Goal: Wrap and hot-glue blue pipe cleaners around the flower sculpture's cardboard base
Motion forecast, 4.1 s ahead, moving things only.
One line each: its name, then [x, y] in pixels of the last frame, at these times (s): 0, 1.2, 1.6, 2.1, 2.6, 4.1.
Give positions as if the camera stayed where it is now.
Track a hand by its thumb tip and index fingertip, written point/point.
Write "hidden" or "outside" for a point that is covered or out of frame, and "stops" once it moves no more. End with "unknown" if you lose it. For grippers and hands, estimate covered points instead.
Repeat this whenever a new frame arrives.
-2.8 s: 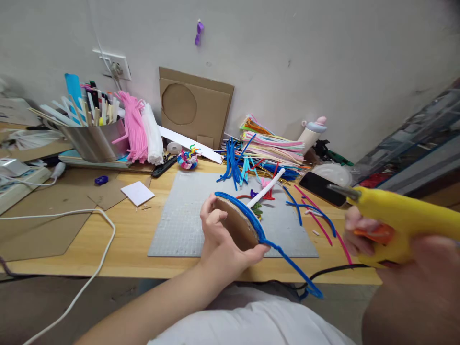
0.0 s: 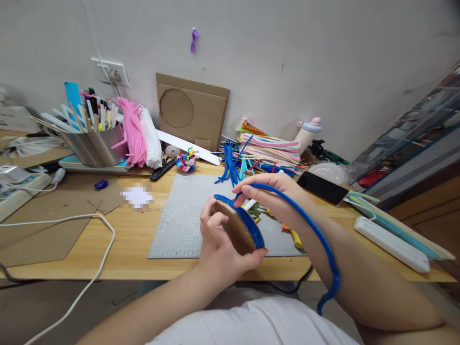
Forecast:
long blue pipe cleaner: [308, 219] [301, 210] [296, 210] [295, 210] [292, 211] [276, 223]
left hand: [260, 247]/[230, 220] [262, 253]/[235, 225] [262, 254]/[236, 226] [261, 253]/[235, 226] [262, 251]/[227, 210] [229, 253]/[228, 225]
right hand: [237, 188]/[233, 195] [222, 188]/[219, 193] [220, 189]/[218, 195] [220, 188]/[217, 194] [220, 187]/[217, 192] [222, 192]/[217, 191]

